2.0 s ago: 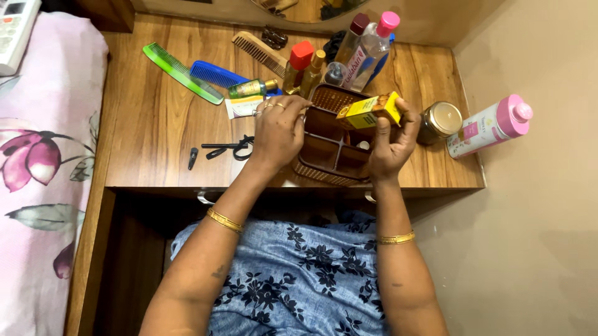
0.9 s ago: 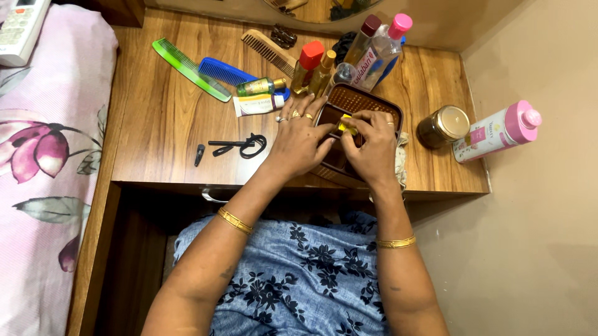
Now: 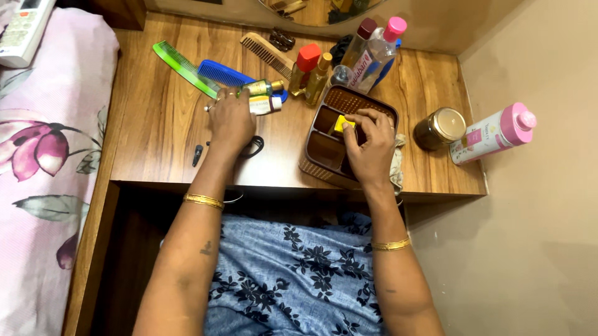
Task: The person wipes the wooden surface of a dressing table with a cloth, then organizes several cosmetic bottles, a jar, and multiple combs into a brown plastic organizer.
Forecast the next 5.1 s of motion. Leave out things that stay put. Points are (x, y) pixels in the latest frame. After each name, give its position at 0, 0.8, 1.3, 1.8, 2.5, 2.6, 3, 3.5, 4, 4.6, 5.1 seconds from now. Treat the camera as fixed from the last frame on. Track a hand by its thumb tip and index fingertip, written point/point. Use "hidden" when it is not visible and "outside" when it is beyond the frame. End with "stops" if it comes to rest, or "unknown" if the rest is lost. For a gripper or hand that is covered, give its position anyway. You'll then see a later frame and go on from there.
white and yellow cream tube: (261, 105) (257, 82) (357, 168) stops
small green bottle with gold cap: (260, 89) (260, 89) (260, 89) (260, 89) (261, 92) (262, 92) (264, 76) (316, 93) (328, 107) (329, 119) (328, 122)
left hand: (250, 111)/(246, 90) (252, 86)/(250, 86) (345, 176)/(352, 169) (298, 108)/(298, 95) (255, 102)/(249, 88) (255, 102)/(247, 90) (271, 86)/(259, 73) (329, 106)/(318, 77) (335, 116)/(326, 89) (336, 120)/(336, 106) (335, 121)/(336, 110)
right hand: (346, 125)/(350, 117) (353, 122)/(356, 113) (390, 115)/(390, 109) (386, 117)/(386, 110) (379, 118)/(379, 112) (380, 118)/(380, 112) (381, 117)/(381, 112) (378, 119)/(377, 113) (417, 118)/(418, 111) (399, 118)/(398, 112) (387, 119)/(386, 114)

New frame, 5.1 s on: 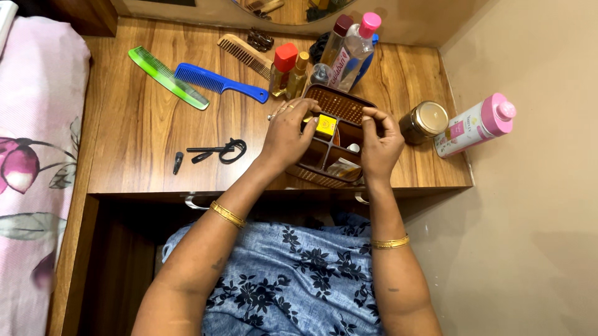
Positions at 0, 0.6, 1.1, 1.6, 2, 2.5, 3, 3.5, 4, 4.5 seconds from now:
blue comb: (221, 83) (221, 83) (221, 83) (221, 83) (221, 83) (213, 90) (209, 67) (211, 59) (211, 86) (137, 112)
wooden comb: (247, 55) (247, 55) (247, 55) (247, 55) (247, 55) (247, 55) (247, 55) (251, 67) (240, 44) (175, 93)
green comb: (167, 78) (167, 78) (167, 78) (167, 78) (167, 78) (167, 78) (167, 78) (167, 78) (167, 78) (152, 75)
left hand: (315, 120)/(315, 109) (315, 120)/(315, 110) (314, 121)/(316, 111) (308, 109)/(309, 99) (257, 95)/(256, 74) (239, 98)/(244, 90) (240, 81)/(242, 71) (250, 80)/(244, 54) (249, 76)/(232, 67) (167, 76)/(142, 69)
right hand: (367, 116)/(365, 110) (342, 123)/(342, 115) (334, 127)/(338, 115) (332, 128)/(337, 115) (332, 127)/(335, 115) (333, 126)/(336, 116) stops

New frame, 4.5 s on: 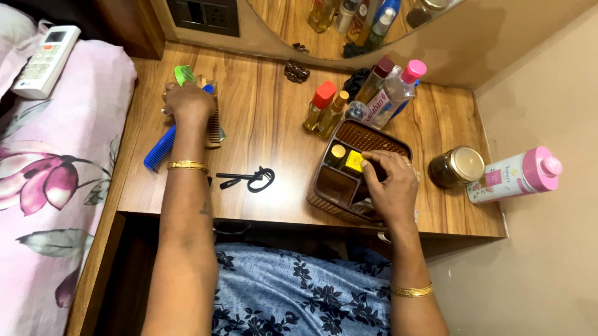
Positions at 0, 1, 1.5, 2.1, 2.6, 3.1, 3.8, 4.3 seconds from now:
blue comb: (176, 133) (245, 102) (268, 167) (244, 150) (217, 124) (210, 120) stops
wooden comb: (212, 117) (254, 73) (251, 134) (255, 138) (222, 120) (215, 117) stops
green comb: (196, 101) (253, 47) (238, 132) (243, 132) (209, 117) (198, 111) (213, 110) (207, 108)
slim amber bottle with gold cap: (333, 115) (333, 115) (333, 115) (333, 115) (333, 115) (336, 116) (381, 129) (352, 129)
left hand: (206, 99)/(184, 90) (255, 51)/(246, 35) (232, 123)/(232, 114) (242, 119)/(252, 124) (229, 99)/(228, 108) (226, 96)/(224, 105) stops
right hand: (365, 163)/(366, 154) (365, 164)/(367, 155) (346, 180)/(352, 155) (291, 170)/(299, 153) (334, 136)/(346, 115) (345, 103)/(350, 91) (392, 118)/(403, 105) (349, 119)/(358, 104)

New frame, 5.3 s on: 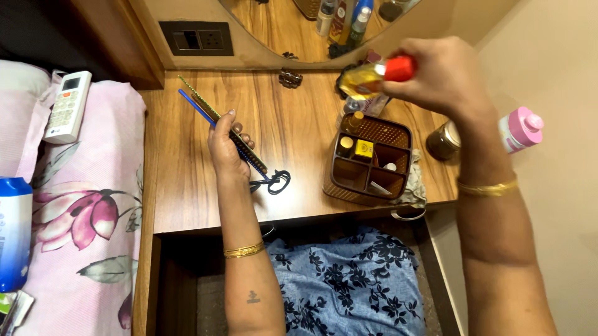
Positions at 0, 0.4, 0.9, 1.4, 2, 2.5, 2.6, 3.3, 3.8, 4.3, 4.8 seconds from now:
blue comb: (224, 135) (247, 131) (249, 130) (247, 131) (245, 131) (238, 132) (237, 133) (250, 132) (250, 133) (247, 132) (255, 131)
wooden comb: (227, 129) (253, 130) (255, 129) (253, 129) (250, 130) (243, 130) (243, 131) (255, 129) (255, 130) (252, 129) (260, 129)
green comb: (224, 123) (249, 119) (252, 119) (251, 119) (248, 118) (240, 119) (239, 120) (253, 119) (253, 120) (250, 120) (259, 119)
amber bottle with red cap: (378, 76) (398, 123) (376, 130) stops
oil bottle with maroon cap: (367, 76) (367, 76) (367, 76) (367, 76) (361, 83) (361, 58) (382, 60) (426, 120) (404, 132) stops
left hand: (230, 112)/(229, 117) (260, 112)/(257, 116) (264, 113)/(259, 115) (262, 113)/(258, 117) (260, 113)/(256, 117) (250, 113)/(246, 115) (251, 113)/(246, 116) (265, 115)/(261, 118) (265, 116)/(260, 118) (263, 115)/(257, 117) (270, 116)/(267, 117)
right hand: (379, 88)/(395, 64) (400, 132)/(407, 109) (372, 138)/(373, 113) (374, 137)/(370, 114) (363, 71)/(365, 53) (382, 50)/(381, 38) (413, 53)/(415, 34) (459, 123)/(459, 111) (424, 124)/(410, 120) (407, 131)/(401, 114) (373, 130)/(370, 114)

